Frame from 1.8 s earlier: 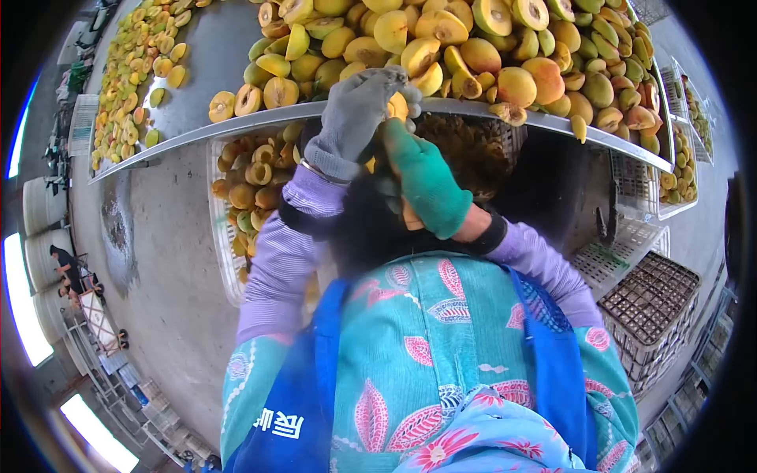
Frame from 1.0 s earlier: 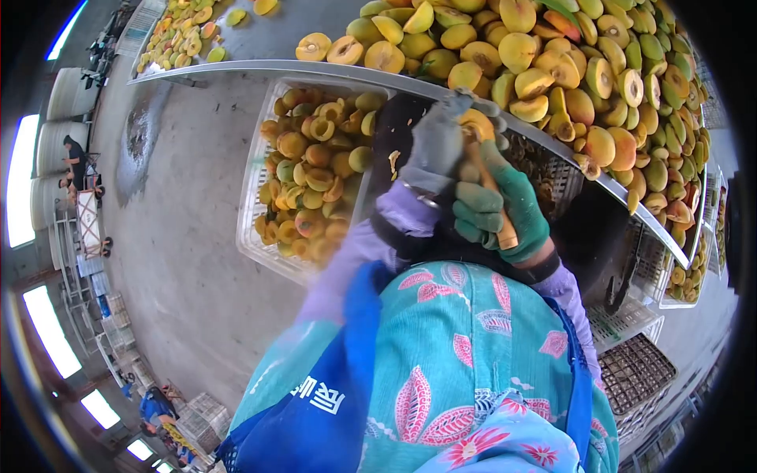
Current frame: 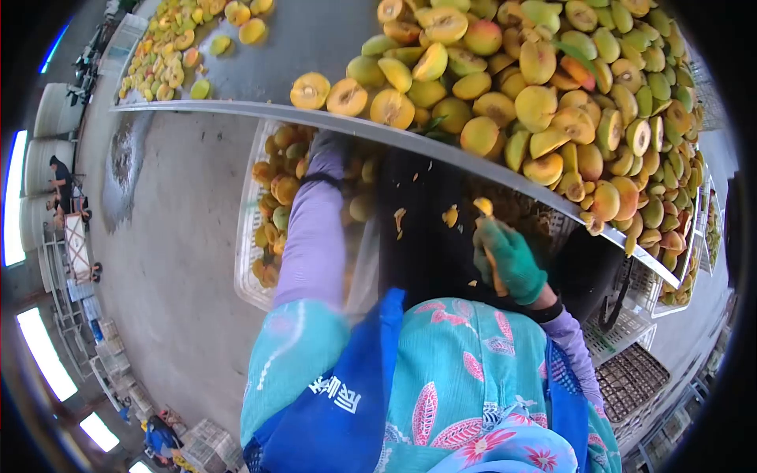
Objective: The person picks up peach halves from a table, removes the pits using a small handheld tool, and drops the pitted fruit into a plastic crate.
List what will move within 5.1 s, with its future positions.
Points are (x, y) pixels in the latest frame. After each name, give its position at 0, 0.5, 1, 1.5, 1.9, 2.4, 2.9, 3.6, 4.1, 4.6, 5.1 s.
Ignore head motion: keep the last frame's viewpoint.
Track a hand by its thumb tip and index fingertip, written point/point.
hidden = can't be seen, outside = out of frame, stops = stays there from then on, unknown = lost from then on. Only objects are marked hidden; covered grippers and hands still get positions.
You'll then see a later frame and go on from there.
wooden-handled pitting tool: (492, 250) (533, 254) (541, 215) (530, 221) (525, 221) (526, 250) (533, 267) (496, 291) (520, 296) (514, 262) (496, 268)
yellow peach half: (310, 91) (320, 82) (521, 197) (540, 204) (537, 203) (542, 204) (545, 191) (516, 224) (446, 221) hidden hidden
left hand: (344, 140)/(340, 133) (323, 89)/(307, 68) (528, 198)/(529, 175) (535, 175)/(537, 174) (533, 171)/(537, 173) (545, 169)/(544, 173) (554, 161)/(553, 164) (521, 199)/(530, 205) (409, 185)/(453, 183) (327, 190)/(315, 173) (290, 278)/(280, 273)
right hand: (504, 212)/(488, 239) (538, 218)/(523, 236) (539, 223)/(527, 225) (532, 224)/(514, 220) (529, 221)/(502, 221) (540, 220)/(508, 238) (548, 213)/(524, 231) (507, 242)/(483, 271) (531, 248)/(523, 291) (520, 224)/(501, 248) (499, 233)/(482, 256)

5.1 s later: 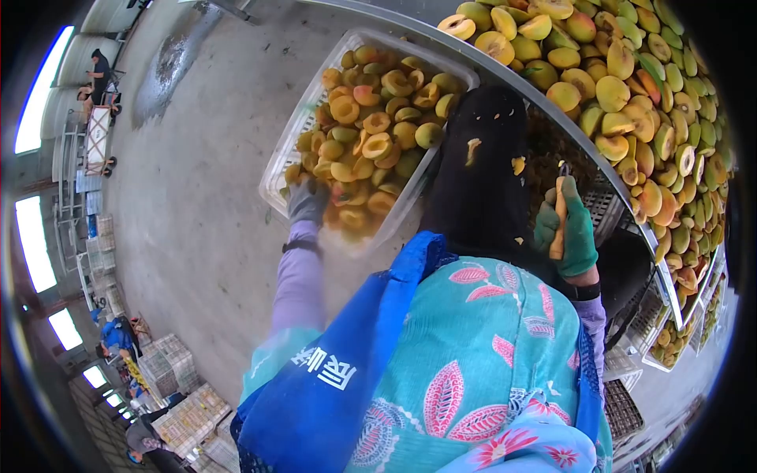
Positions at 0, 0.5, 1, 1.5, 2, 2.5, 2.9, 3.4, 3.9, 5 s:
wooden-handled pitting tool: (559, 212) (593, 205) (610, 163) (612, 181) (593, 216) (615, 235) (623, 236) (579, 226) (609, 183) (605, 198)
yellow-orange peach half: (457, 26) (523, 61) (606, 133) (614, 165) (616, 165) (625, 178) (629, 182) hidden hidden hidden
green-yellow peach half: (474, 15) (474, 15) (474, 15) (474, 15) (474, 15) (474, 15) (474, 15) (474, 15) (553, 70) (626, 159)
left hand: (329, 185)/(318, 179) (467, 23)/(456, 8) (614, 94)/(605, 117) (624, 132)/(617, 137) (623, 131)/(621, 146) (639, 154)/(630, 163) (636, 148)/(635, 178) (476, 49)/(461, 27) (547, 41)/(563, 49) (641, 136)/(634, 147)
right hand: (569, 179)/(549, 196) (602, 165)/(583, 178) (609, 168)/(602, 175) (614, 189)/(603, 189) (617, 178)/(588, 182) (635, 194)/(615, 212) (637, 197)/(630, 217) (594, 196)/(580, 209) (611, 182)/(593, 184) (630, 167)/(594, 173)

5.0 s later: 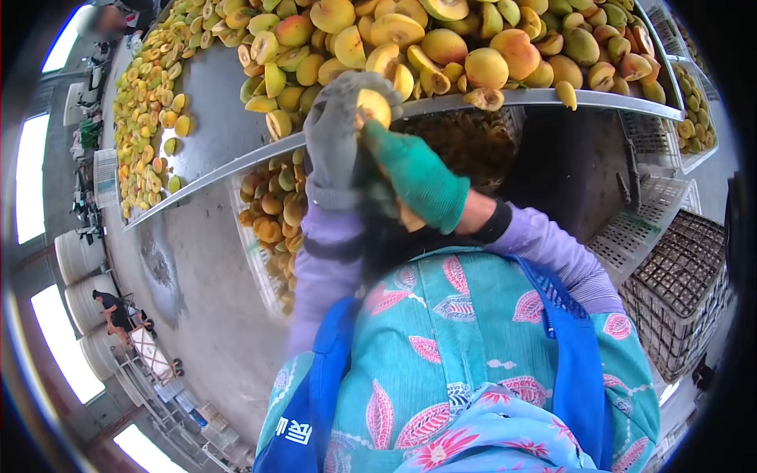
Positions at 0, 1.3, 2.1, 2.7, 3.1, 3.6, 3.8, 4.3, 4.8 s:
wooden-handled pitting tool: (384, 169) (419, 170) (359, 122) (409, 85) (395, 85) (434, 99) (463, 82) (462, 84) (380, 95)
golden peach half: (279, 124) (277, 124) (325, 119) (373, 94) (385, 101) (404, 113) (416, 109) hidden hidden
left hand: (348, 82)/(376, 82) (269, 134)/(254, 131) (322, 114)/(322, 90) (372, 105)/(359, 70) (373, 111)/(391, 91) (395, 124)/(415, 87) (413, 121)/(423, 88) (369, 72)/(362, 45) (337, 62)/(353, 45)
right hand: (369, 119)/(359, 161) (399, 126)/(398, 156) (347, 132)/(365, 135) (382, 107)/(399, 99) (373, 126)/(373, 98) (414, 140)/(412, 101) (438, 124)/(424, 87) (417, 105)/(440, 96) (379, 122)/(408, 114)

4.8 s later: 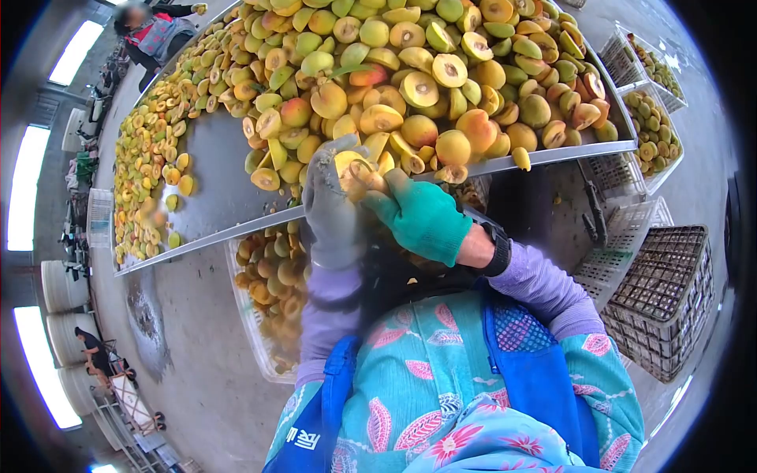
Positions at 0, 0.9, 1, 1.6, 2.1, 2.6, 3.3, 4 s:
wooden-handled pitting tool: (370, 180) (386, 199) (389, 198) (390, 199) (393, 183) (392, 177) (399, 182) (397, 218)
yellow peach half: (352, 171) (376, 176) (383, 170) (390, 170) (386, 159) (377, 161) (398, 165) (394, 167)
left hand: (341, 157)/(351, 140) (357, 168)/(366, 164) (365, 165)/(378, 162) (377, 163)/(383, 148) (383, 154)/(389, 143) (361, 141)/(378, 136) (382, 141)/(396, 139) (390, 132)/(398, 138)
right hand: (371, 201)/(391, 194) (376, 208)/(373, 212) (381, 203)/(374, 212) (381, 192)/(370, 217) (380, 197)/(382, 192) (386, 188)/(401, 187) (388, 185)/(388, 191) (382, 181)/(378, 206)

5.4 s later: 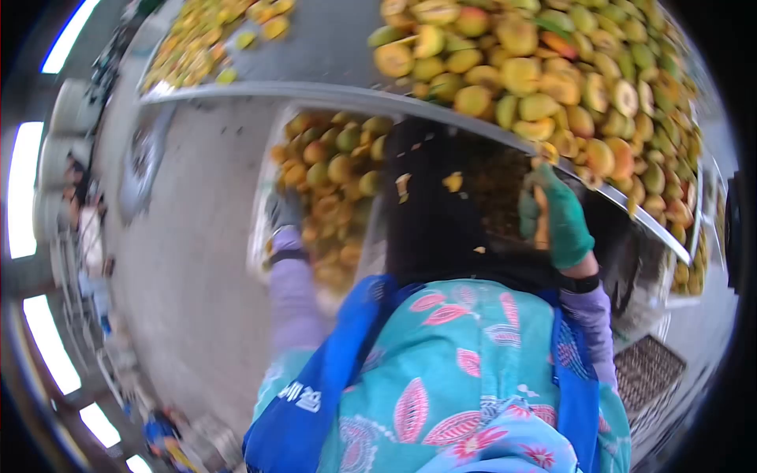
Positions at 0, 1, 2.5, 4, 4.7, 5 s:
wooden-handled pitting tool: (542, 207) (535, 134) (545, 199) (505, 131) (529, 195) (538, 201)
yellow-orange peach half: hidden (517, 126) (552, 155) hidden hidden hidden
yellow peach half: (394, 58) (394, 58) (394, 58) (469, 111) (509, 128) (527, 135)
left hand: (297, 191)/(293, 193) (526, 98)/(522, 95) (557, 116)/(558, 135) (484, 89)/(495, 95) (527, 96)/(533, 108) (538, 110)/(541, 126)
right hand: (541, 163)/(529, 183) (540, 127)/(524, 133) (550, 166)/(528, 183) (502, 140)/(503, 148) (533, 150)/(525, 171) (538, 150)/(525, 171)

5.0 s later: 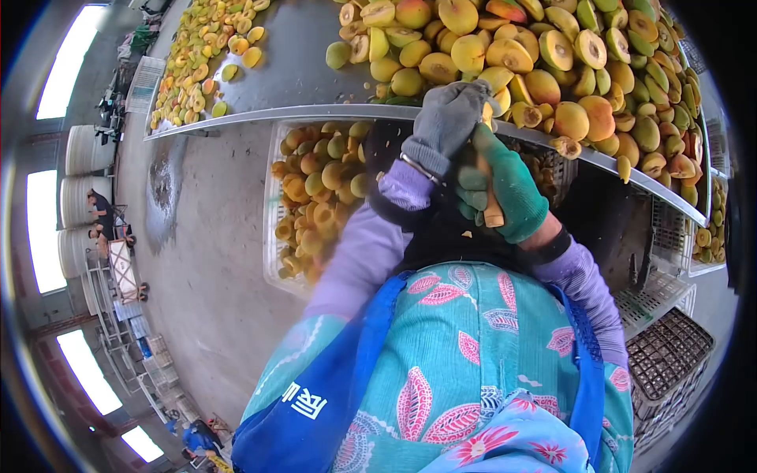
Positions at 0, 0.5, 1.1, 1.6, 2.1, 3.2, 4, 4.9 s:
wooden-handled pitting tool: (487, 180) (483, 184) (471, 156) (436, 110) (466, 126) (490, 163) (435, 121) (477, 181)
yellow peach half: (486, 114) (419, 139) hidden hidden hidden hidden hidden hidden
green-skinned peach half: (338, 54) (338, 54) (338, 54) (413, 90) (461, 104) hidden hidden hidden
yellow peach half: hidden hidden hidden hidden hidden hidden (426, 107) (475, 115)
left hand: (478, 86)/(489, 101) (391, 111)/(423, 114) (304, 88)/(296, 76) (409, 66)/(425, 62) (457, 71)/(466, 78) (307, 177)/(300, 169) (413, 81)/(431, 78) (469, 74)/(482, 98)
right hand: (479, 127)/(467, 152) (487, 143)/(479, 173) (464, 115)/(456, 143) (433, 121)/(444, 126) (458, 122)/(449, 141) (483, 119)/(472, 141) (429, 133)/(443, 133) (471, 126)/(459, 152)

